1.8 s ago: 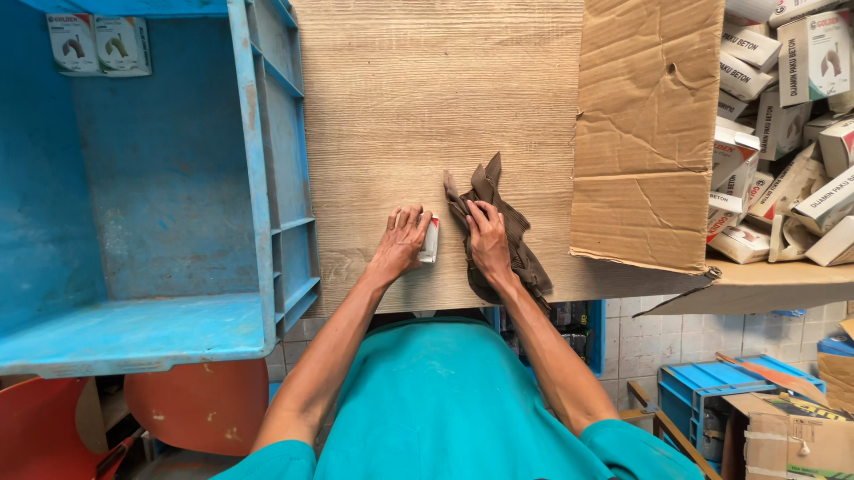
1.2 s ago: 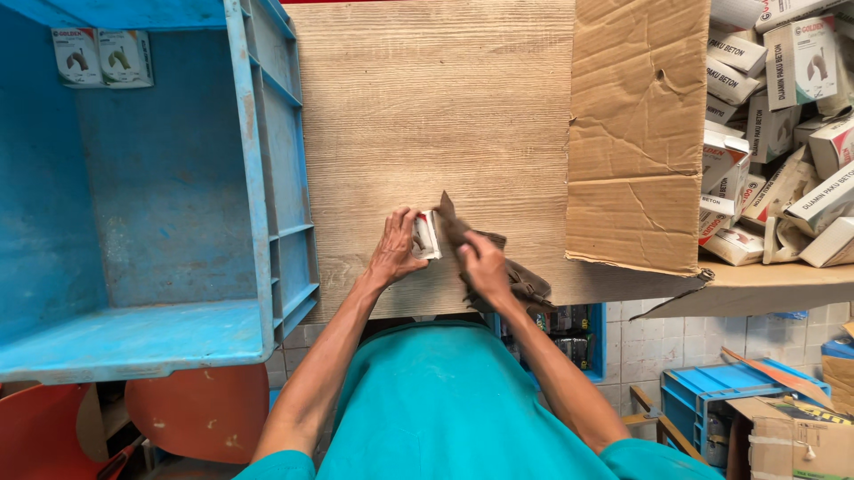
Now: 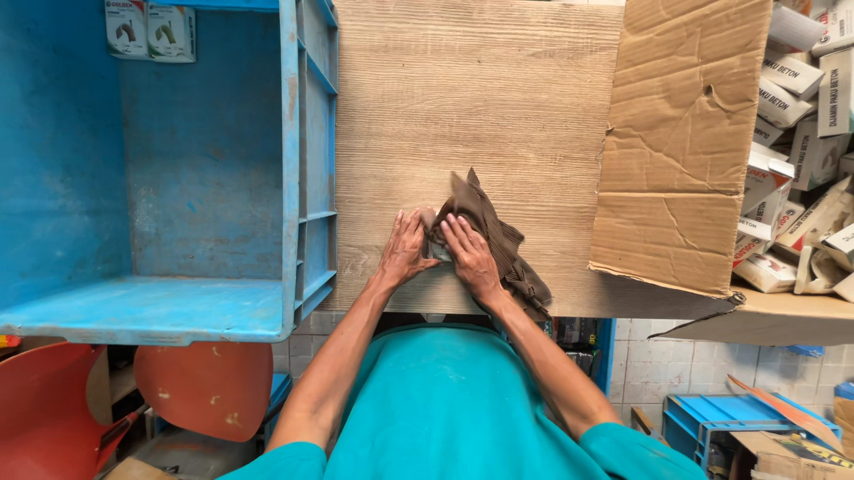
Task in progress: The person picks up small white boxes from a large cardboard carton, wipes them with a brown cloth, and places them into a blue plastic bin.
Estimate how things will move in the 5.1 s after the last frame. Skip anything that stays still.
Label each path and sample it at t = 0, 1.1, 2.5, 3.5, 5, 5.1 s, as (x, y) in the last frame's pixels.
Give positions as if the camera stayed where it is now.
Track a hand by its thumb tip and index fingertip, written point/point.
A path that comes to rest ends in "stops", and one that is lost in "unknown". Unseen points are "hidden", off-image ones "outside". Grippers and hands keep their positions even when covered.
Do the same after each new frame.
brown cloth: (491, 237) (495, 251) (512, 248) stops
small white box: (435, 240) (446, 228) (447, 235) (210, 134) (196, 26) (200, 26)
left hand: (439, 263)/(427, 219) (435, 262)/(434, 210) (442, 265)/(442, 212) (207, 188)/(140, 112) (180, 69)/(163, 15) (169, 65)/(159, 23)
right hand: (446, 245)/(439, 224) (450, 259)/(427, 245) (459, 250)/(481, 213) (198, 187)/(220, 97) (223, 72)/(200, 17) (223, 75)/(202, 24)

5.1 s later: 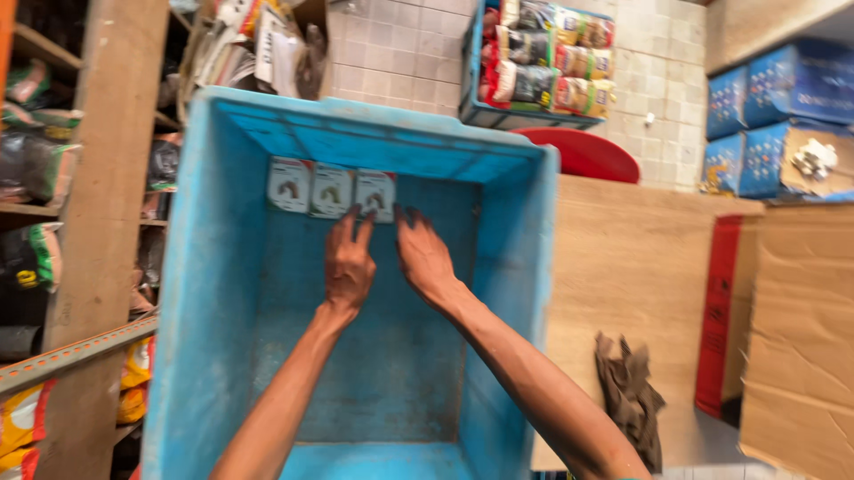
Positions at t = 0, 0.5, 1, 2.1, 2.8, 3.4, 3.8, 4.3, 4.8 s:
small white box: outside outside outside outside (645, 422) (568, 396) (565, 399) (559, 392) (555, 393)
left hand: (364, 245)/(371, 212) (741, 389)/(774, 370) outside outside (627, 459)/(649, 394) (556, 422)/(560, 379) (543, 397)/(577, 377) (558, 398)/(533, 389) (551, 395)/(543, 370)
right hand: (403, 249)/(397, 206) (774, 408)/(794, 382) outside outside (644, 420)/(645, 381) (571, 407)/(578, 382) (554, 428)/(576, 376) (565, 410)/(578, 383) (554, 388)/(564, 361)

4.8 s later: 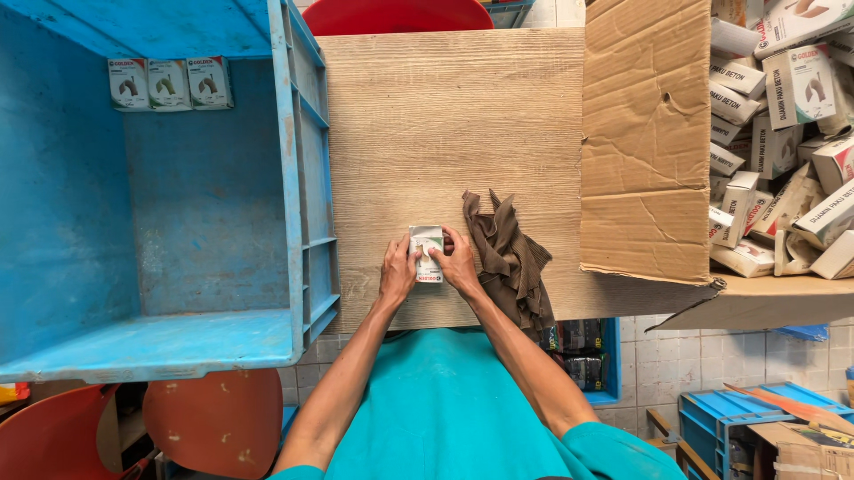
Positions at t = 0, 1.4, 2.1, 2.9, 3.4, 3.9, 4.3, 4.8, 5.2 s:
brown cloth: (510, 259) (510, 259) (510, 259) (506, 255) (481, 266) (474, 259) (487, 252) (501, 254) (501, 254)
left hand: (420, 254)/(412, 233) (415, 234)/(415, 240) (425, 249)/(419, 241) (428, 286)/(419, 230) (421, 293)/(419, 240) (426, 285)/(421, 233) (427, 283)/(423, 230) (430, 284)/(428, 230) (433, 288)/(432, 236)
right hand: (428, 250)/(441, 226) (428, 254)/(440, 232) (429, 258)/(433, 239) (488, 234)/(497, 217) (437, 254)/(436, 241) (441, 248)/(441, 232) (469, 235)/(474, 218) (442, 260)/(453, 240) (422, 277)/(439, 244)

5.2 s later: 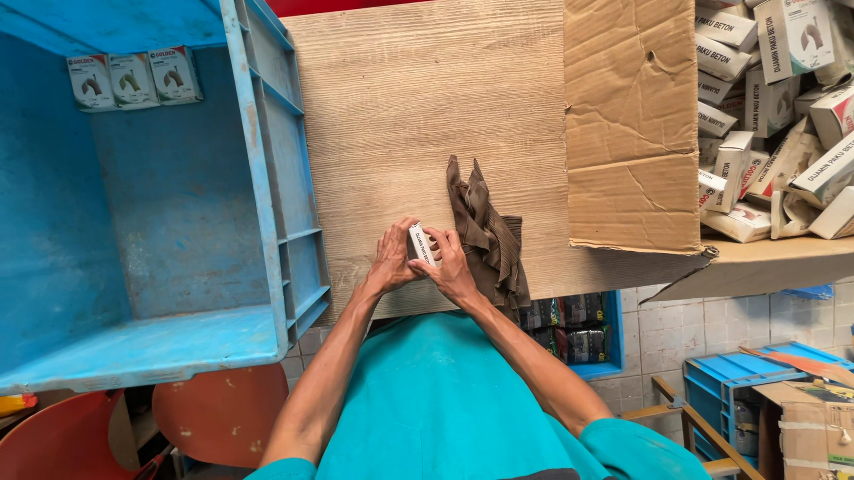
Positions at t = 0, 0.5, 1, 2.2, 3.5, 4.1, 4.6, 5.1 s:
brown cloth: (488, 236) (488, 236) (488, 236) (470, 224) (431, 249) (485, 227) stops
left hand: (423, 275)/(418, 222) (417, 278)/(413, 222) (409, 281)/(399, 228) (413, 277)/(403, 222) (411, 274)/(402, 228) (410, 273)/(405, 218) (422, 245)/(412, 237) (400, 230)/(385, 213)
right hand: (410, 264)/(424, 230) (398, 264)/(415, 220) (400, 254)/(411, 222) (472, 223)/(474, 212) (426, 249)/(419, 243) (420, 243)/(419, 225) (434, 263)/(423, 236) (416, 235)/(427, 224)

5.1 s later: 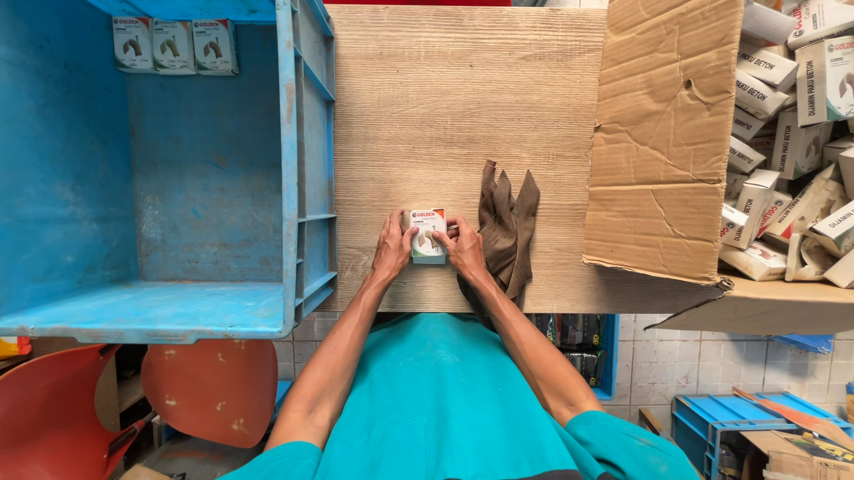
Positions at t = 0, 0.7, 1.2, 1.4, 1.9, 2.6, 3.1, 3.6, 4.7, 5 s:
small white box: (427, 235) (437, 240) (276, 166) (186, 102) (272, 78) (249, 47) stops
small white box: (826, 80) (826, 80) (826, 80) (826, 80) (826, 80) (826, 80) (826, 80) (826, 80) (814, 95) (828, 104)
left hand: (416, 226)/(403, 207) (430, 270)/(423, 208) (281, 220)/(230, 112) (190, 153)/(153, 61) (256, 100)/(248, 46) (232, 68)/(209, 29) (193, 25)/(195, 1) (507, 212)/(536, 195) (782, 146)/(833, 40) (777, 155)/(853, 53)
right hand: (431, 233)/(443, 223) (445, 258)/(457, 213) (309, 228)/(304, 104) (207, 147)/(191, 46) (280, 86)/(308, 66) (265, 88)/(279, 37) (185, 50)/(175, 19) (559, 239)/(564, 220) (797, 149)/(849, 69) (808, 159)/outside

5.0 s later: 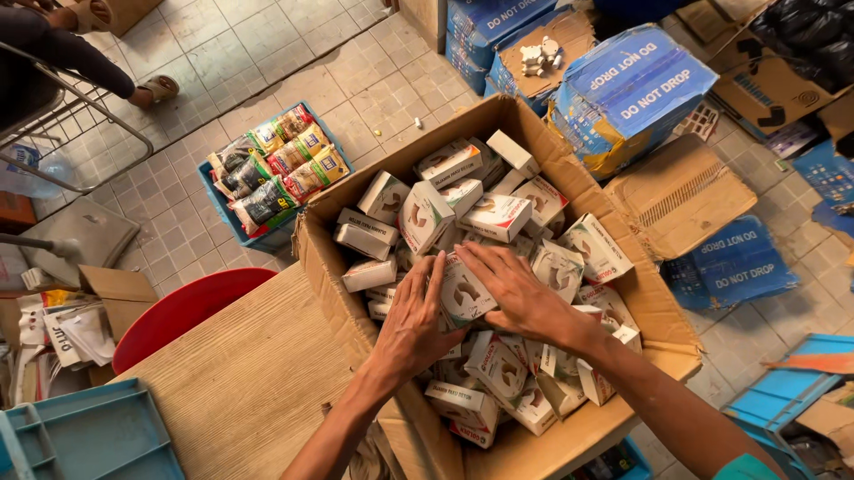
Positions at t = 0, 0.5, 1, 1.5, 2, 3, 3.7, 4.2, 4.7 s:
brown cloth: (363, 456) (363, 456) (363, 456) (367, 454) (366, 469) outside outside outside (382, 466)
small white box: (463, 285) (438, 420) outside outside outside outside outside outside outside
left hand: (463, 336)/(442, 255) (450, 443)/(424, 354) outside outside outside outside outside outside outside/(306, 470)
right hand: (493, 317)/(458, 249) (478, 437)/(449, 344) outside outside/(323, 466) (345, 479)/(315, 457) outside outside outside (333, 478)/(322, 465)

